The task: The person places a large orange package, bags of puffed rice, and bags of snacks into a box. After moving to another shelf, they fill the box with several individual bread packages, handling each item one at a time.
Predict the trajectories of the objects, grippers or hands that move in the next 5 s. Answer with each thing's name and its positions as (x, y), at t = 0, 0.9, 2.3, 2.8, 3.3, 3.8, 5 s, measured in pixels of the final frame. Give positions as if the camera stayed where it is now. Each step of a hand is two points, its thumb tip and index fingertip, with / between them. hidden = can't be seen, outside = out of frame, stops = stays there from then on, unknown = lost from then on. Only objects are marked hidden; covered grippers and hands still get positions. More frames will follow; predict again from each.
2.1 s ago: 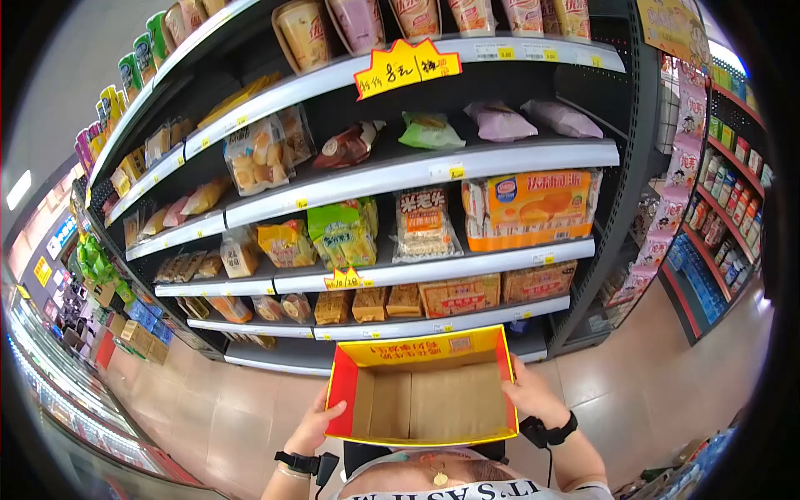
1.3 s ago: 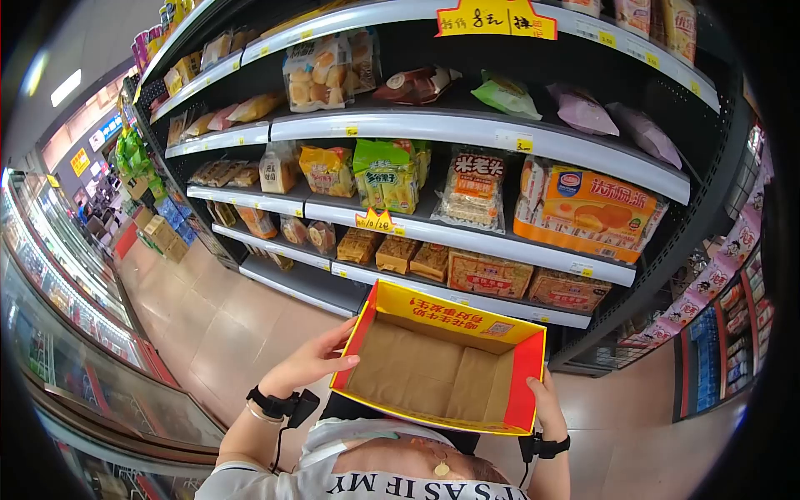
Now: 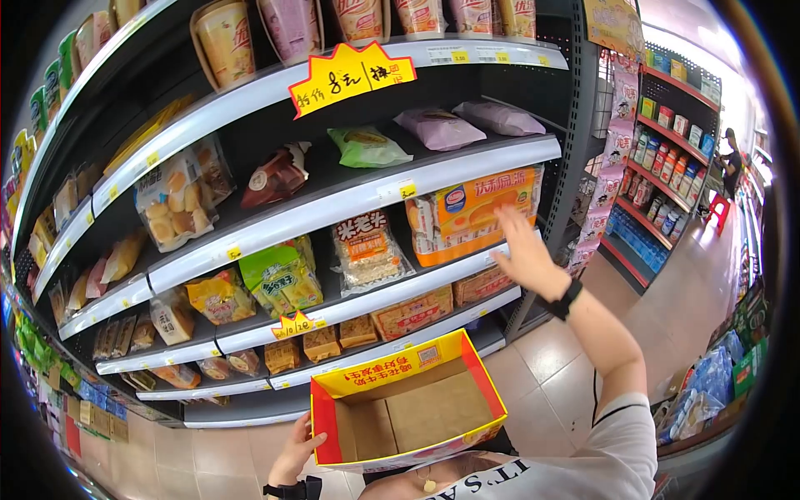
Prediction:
red and yellow cardboard box: (402, 404) (415, 391) (408, 394) (415, 398) (415, 398) (415, 398) (404, 412)
large orange pie package: (475, 215) (472, 216) (509, 221) (526, 222) (532, 240) (426, 344) (397, 368)
left hand: (327, 436)/(314, 411) (330, 375)/(316, 356) (329, 377)/(326, 369) (433, 259)/(406, 226) (448, 279)/(421, 238) (325, 409)/(327, 396) (329, 449)/(328, 424)
right hand: (496, 253)/(502, 212) (530, 168)/(525, 171) (565, 198)/(563, 182) (591, 220)/(590, 202) (625, 265)/(632, 236) (502, 303)/(501, 258) (395, 344)/(396, 312)

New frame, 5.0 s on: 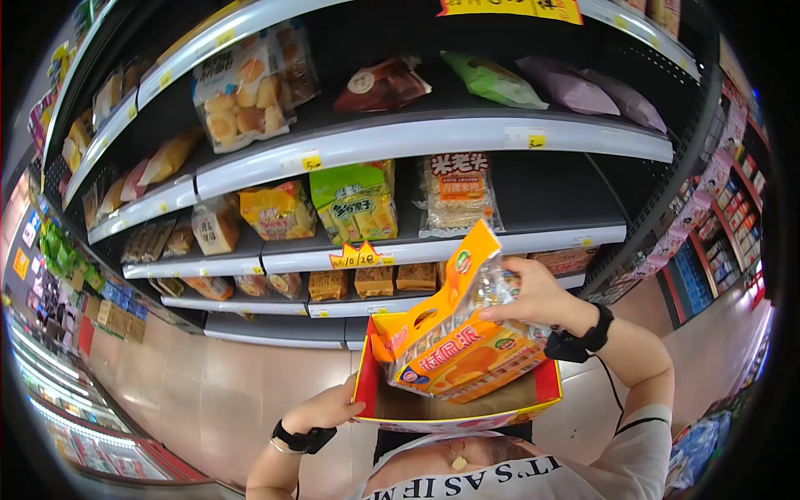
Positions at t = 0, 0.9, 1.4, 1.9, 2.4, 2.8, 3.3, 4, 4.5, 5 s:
red and yellow cardboard box: (452, 381) (457, 379) (458, 374) (457, 376) (453, 380) (447, 405) (451, 378) (459, 373) stops
clear bag of puffed rice bars: (458, 194) (459, 192) (458, 192) (457, 194) (554, 240) (442, 320) (398, 384) (430, 393) stops
clear bag of puffed rice bars: hidden hidden hidden hidden (444, 179) (444, 179) (444, 179) (444, 179) (446, 187) (505, 197)
left hand: (364, 405)/(368, 377) (364, 413)/(364, 382) (365, 412)/(365, 380) (366, 406)/(361, 375) (369, 404)/(361, 362) (374, 386)/(349, 340) (382, 403)/(362, 357) (385, 404)/(364, 348) stops
right hand: (486, 314)/(490, 274) (484, 170)/(497, 172) (471, 184)/(482, 193) (479, 181)/(484, 188) (590, 217)/(581, 229) (494, 340)/(500, 336) (452, 405)/(454, 400) (498, 233)/(494, 234) (477, 196)/(484, 207) (550, 215)/(555, 222)

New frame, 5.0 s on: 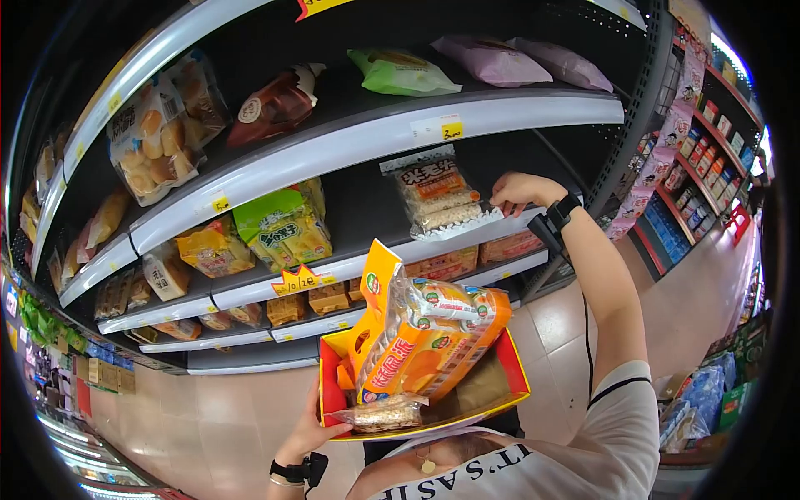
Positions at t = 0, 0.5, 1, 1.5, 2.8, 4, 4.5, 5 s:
clear bag of puffed rice bars: (379, 414) (379, 414) (379, 414) (379, 414) (390, 414) (386, 418) (406, 410) (406, 410)
clear bag of puffed rice bars: (438, 192) (435, 196) (503, 197) (509, 297) (479, 387) (473, 400) stops
left hand: (354, 428)/(322, 373) (336, 417)/(314, 368) (373, 383)/(372, 338) (431, 381)/(415, 310) (394, 429)/(392, 390) (375, 436)/(377, 402) (331, 379)/(321, 351) (341, 391)/(334, 359)
right hand: (491, 202)/(499, 208) (432, 189)/(442, 191) (521, 191)/(512, 195) (528, 336)/(532, 273) (517, 371)/(496, 357) (497, 325)/(487, 308) (461, 339)/(432, 268) (456, 356)/(447, 302)

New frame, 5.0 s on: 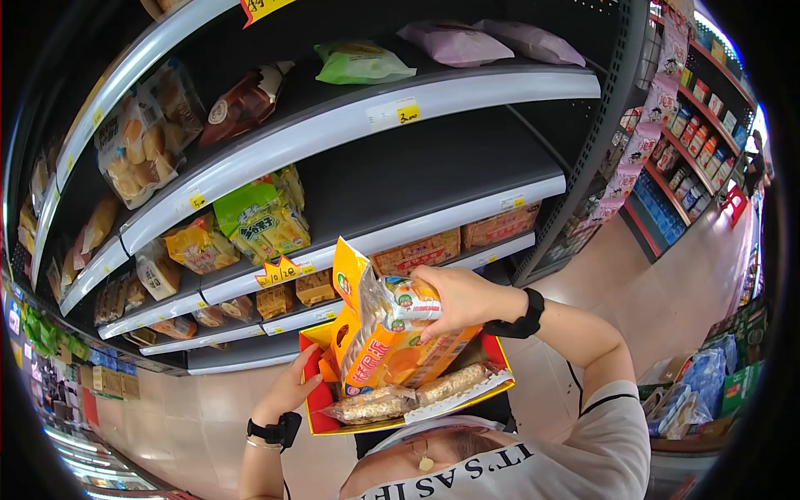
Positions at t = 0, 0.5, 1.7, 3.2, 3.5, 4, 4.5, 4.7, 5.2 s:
red and yellow cardboard box: (404, 377) (413, 383) (414, 362) (414, 362) (414, 362) (428, 359) (425, 362) (423, 367) (409, 373)
large orange pie package: (394, 327) (419, 334) (523, 236) (442, 156) (472, 151) (500, 146) stops
left hand: (322, 379)/(316, 347) (316, 352)/(311, 328) (357, 299)/(354, 257) (389, 198)/(364, 175) (423, 187)/(399, 159) (454, 176)/(427, 147) (419, 195)/(392, 169) (365, 287)/(366, 252) (309, 368)/(306, 335)
right hand: (428, 340)/(418, 286) (488, 368)/(483, 300) (619, 278)/(613, 245) (511, 128)/(506, 114) (546, 132)/(551, 125) (492, 304)/(485, 275) (505, 327)/(491, 287) (513, 338)/(498, 304) (457, 315)/(436, 284)

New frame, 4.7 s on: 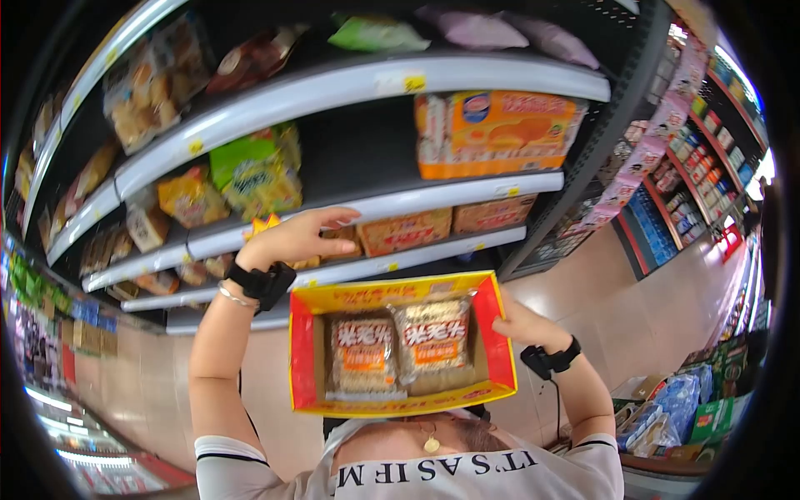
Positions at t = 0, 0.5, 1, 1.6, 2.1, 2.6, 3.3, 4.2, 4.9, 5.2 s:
red and yellow cardboard box: (400, 344) (386, 346) (381, 339) (355, 347) (355, 347) (355, 347) (363, 336) (366, 336) stops
clear bag of puffed rice bars: (435, 337) (435, 337) (416, 339) (398, 334) (329, 280) (316, 235) (349, 150) (344, 139) stops
left hand: (351, 249)/(357, 216) (285, 329)/(287, 296) (283, 324)/(284, 292) (340, 366)/(354, 291) (311, 264)/(323, 251) (278, 223)/(309, 219) (292, 346)/(283, 307) (292, 342)/(295, 317) stops
right hand: (494, 323)/(482, 287) (440, 289)/(424, 255) (406, 300)/(405, 302) (418, 327)/(418, 321) (373, 212)/(368, 197) (354, 249)/(351, 237) (362, 148)/(372, 147) (306, 263)/(309, 258) (377, 320)/(377, 316) (372, 320)/(374, 318)

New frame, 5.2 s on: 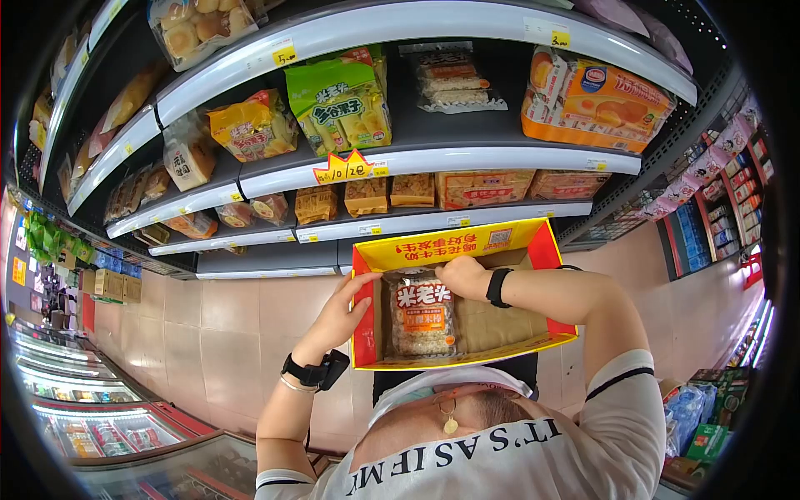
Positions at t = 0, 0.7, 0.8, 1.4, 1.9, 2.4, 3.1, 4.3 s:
clear bag of puffed rice bars: (422, 314) (419, 330) (420, 317) (425, 274) (483, 101) (466, 93) (462, 97) (467, 90)
left hand: (369, 302)/(378, 275) (381, 313)/(384, 310) (383, 311)/(385, 315) (327, 248)/(346, 237) (380, 310)/(365, 260) (380, 313)/(365, 262) (378, 311)/(364, 261) (295, 87)/(292, 94)
right hand: (448, 279)/(449, 277) (461, 309)/(460, 303) (473, 303)/(469, 291) (464, 299)/(439, 251) (494, 92)/(490, 91) (470, 83)/(472, 81) (484, 102)/(505, 81) (478, 212)/(467, 180)

